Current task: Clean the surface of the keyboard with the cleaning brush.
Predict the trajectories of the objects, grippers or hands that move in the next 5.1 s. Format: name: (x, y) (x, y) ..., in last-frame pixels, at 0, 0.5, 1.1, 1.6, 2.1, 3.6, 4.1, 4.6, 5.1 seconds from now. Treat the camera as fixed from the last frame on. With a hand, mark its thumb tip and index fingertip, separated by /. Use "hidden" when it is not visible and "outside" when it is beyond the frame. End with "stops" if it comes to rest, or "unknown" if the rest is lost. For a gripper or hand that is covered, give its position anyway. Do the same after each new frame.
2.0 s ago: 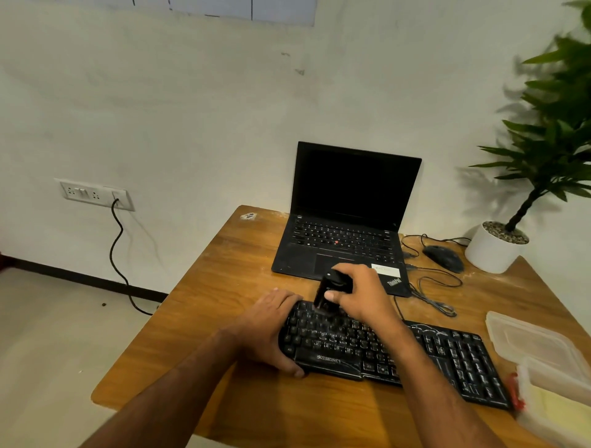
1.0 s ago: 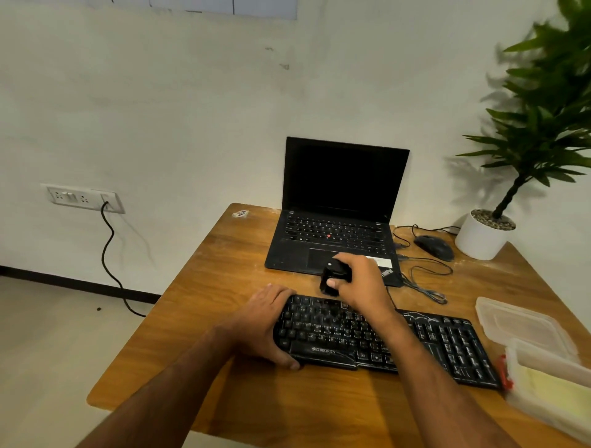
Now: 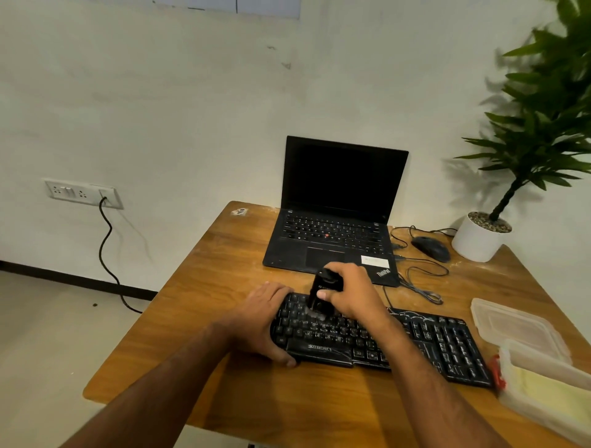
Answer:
black cleaning brush: (323, 291) (313, 291) (313, 291) (323, 303) (334, 300) (324, 290) (314, 298) (303, 303) (311, 308)
right hand: (317, 294)/(318, 282) (307, 296)/(305, 280) (305, 298)/(306, 283) (315, 311)/(312, 294) (326, 307)/(322, 288) (317, 297)/(318, 282) (310, 302)/(307, 286) (298, 310)/(296, 296) (304, 318)/(304, 303)

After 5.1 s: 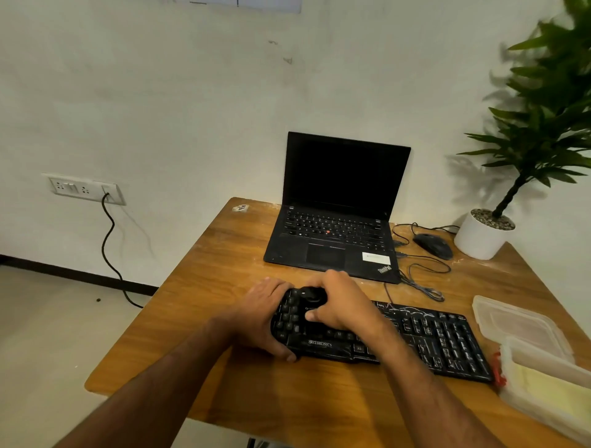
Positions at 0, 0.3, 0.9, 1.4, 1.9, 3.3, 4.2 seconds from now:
black cleaning brush: (311, 304) (309, 296) (306, 310) (316, 324) (335, 327) (343, 278) (355, 283)
left hand: (296, 356)/(300, 288) (296, 356)/(300, 287) (294, 356)/(299, 289) (295, 356)/(297, 287) (295, 355)/(298, 286) (324, 362)/(322, 288) (322, 363)/(320, 288)
right hand: (304, 314)/(303, 298) (304, 305)/(302, 287) (298, 324)/(292, 307) (314, 338)/(299, 318) (334, 340)/(320, 324) (336, 279)/(339, 267) (350, 288)/(350, 273)

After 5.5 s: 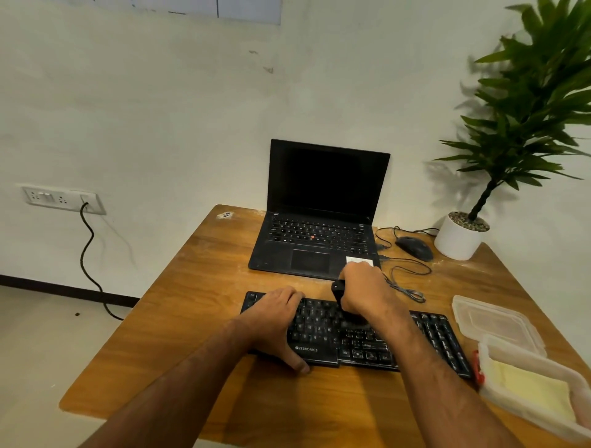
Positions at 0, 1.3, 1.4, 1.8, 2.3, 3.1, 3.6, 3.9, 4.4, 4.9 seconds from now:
black cleaning brush: (343, 298) (363, 306) (358, 291) (352, 279) (352, 292) (342, 290) (336, 289) (347, 302) (355, 290) (358, 297)
right hand: (343, 295)/(339, 284) (362, 305)/(359, 292) (357, 292)/(356, 283) (347, 284)/(349, 271) (347, 294)/(348, 279) (332, 290)/(339, 282) (330, 285)/(336, 281) (341, 291)/(347, 285) (349, 281)/(356, 276) (351, 290)/(358, 282)

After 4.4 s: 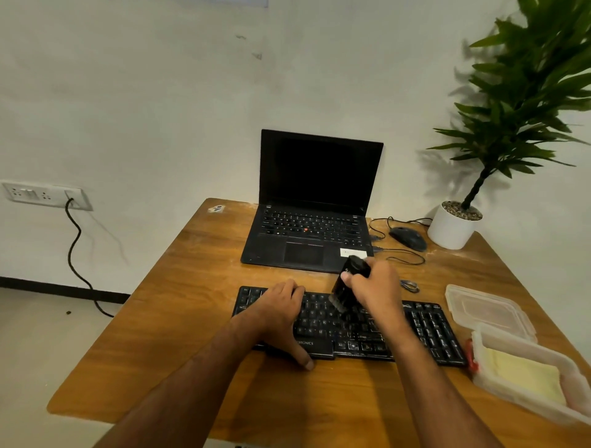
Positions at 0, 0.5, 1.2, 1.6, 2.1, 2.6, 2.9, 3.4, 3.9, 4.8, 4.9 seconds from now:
black cleaning brush: (349, 283) (352, 289) (358, 318) (362, 332) (378, 326) (380, 321) (374, 333) (392, 321) (376, 353) (390, 347) (373, 347)
left hand: (312, 363)/(305, 286) (312, 364)/(306, 285) (327, 363)/(321, 287) (328, 365)/(320, 288) (327, 366)/(318, 288) (327, 366)/(318, 287) (327, 366)/(319, 287) (328, 366)/(319, 286) (334, 368)/(328, 289) stops
right hand: (343, 274)/(350, 269) (345, 282)/(352, 274) (347, 313)/(356, 300) (351, 333)/(356, 315) (368, 328)/(373, 314) (370, 319)/(376, 305) (366, 327)/(370, 311) (385, 318)/(391, 307) (365, 360)/(370, 343) (379, 345)/(392, 324) (363, 349)/(375, 324)

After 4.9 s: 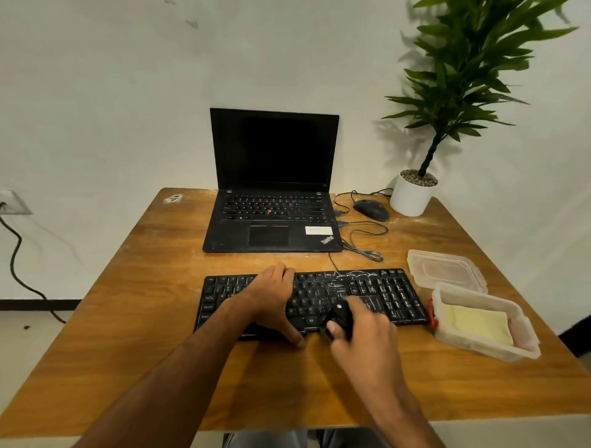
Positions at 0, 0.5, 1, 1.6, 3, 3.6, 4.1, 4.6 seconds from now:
black cleaning brush: (338, 319) (377, 295) (376, 284) (341, 287) (325, 280) (318, 278) (328, 260) (348, 264)
left hand: (304, 344)/(294, 267) (304, 344)/(294, 267) (304, 343)/(294, 268) (304, 343)/(294, 267) (303, 343)/(294, 272) (303, 342)/(294, 274) (303, 342)/(294, 273) (290, 342)/(290, 268)
right hand: (328, 322)/(339, 297) (367, 290)/(375, 284) (366, 275)/(375, 277) (337, 282)/(342, 270) (320, 277)/(320, 262) (314, 284)/(306, 268) (321, 264)/(317, 237) (341, 265)/(341, 242)

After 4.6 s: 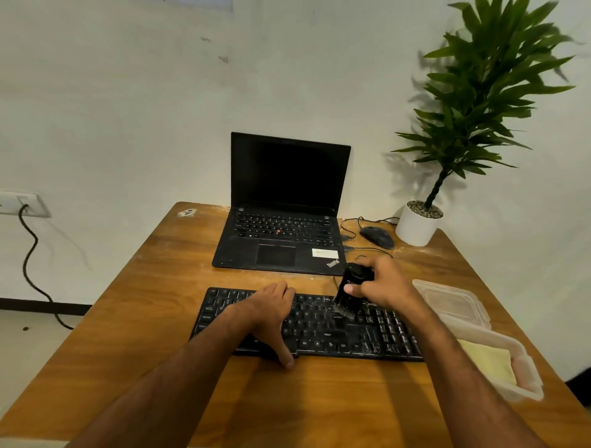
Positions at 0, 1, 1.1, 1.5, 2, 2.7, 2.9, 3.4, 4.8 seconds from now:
black cleaning brush: (353, 288) (322, 280) (328, 281) (330, 285) (323, 289) (318, 280) (309, 292) (335, 301) (373, 271)
black external keyboard: (307, 324) (290, 322) stops
left hand: (291, 363)/(295, 288) (304, 361)/(300, 289) (304, 361)/(300, 287) (303, 361)/(300, 287) (304, 362)/(299, 291) (303, 361)/(298, 295) (303, 361)/(296, 298) (303, 362)/(299, 290) (329, 364)/(322, 292)
right hand: (346, 289)/(347, 267) (316, 281)/(320, 269) (321, 281)/(324, 267) (326, 285)/(326, 268) (316, 290)/(317, 276) (312, 284)/(311, 268) (305, 297)/(304, 282) (327, 301)/(325, 282) (366, 270)/(371, 259)

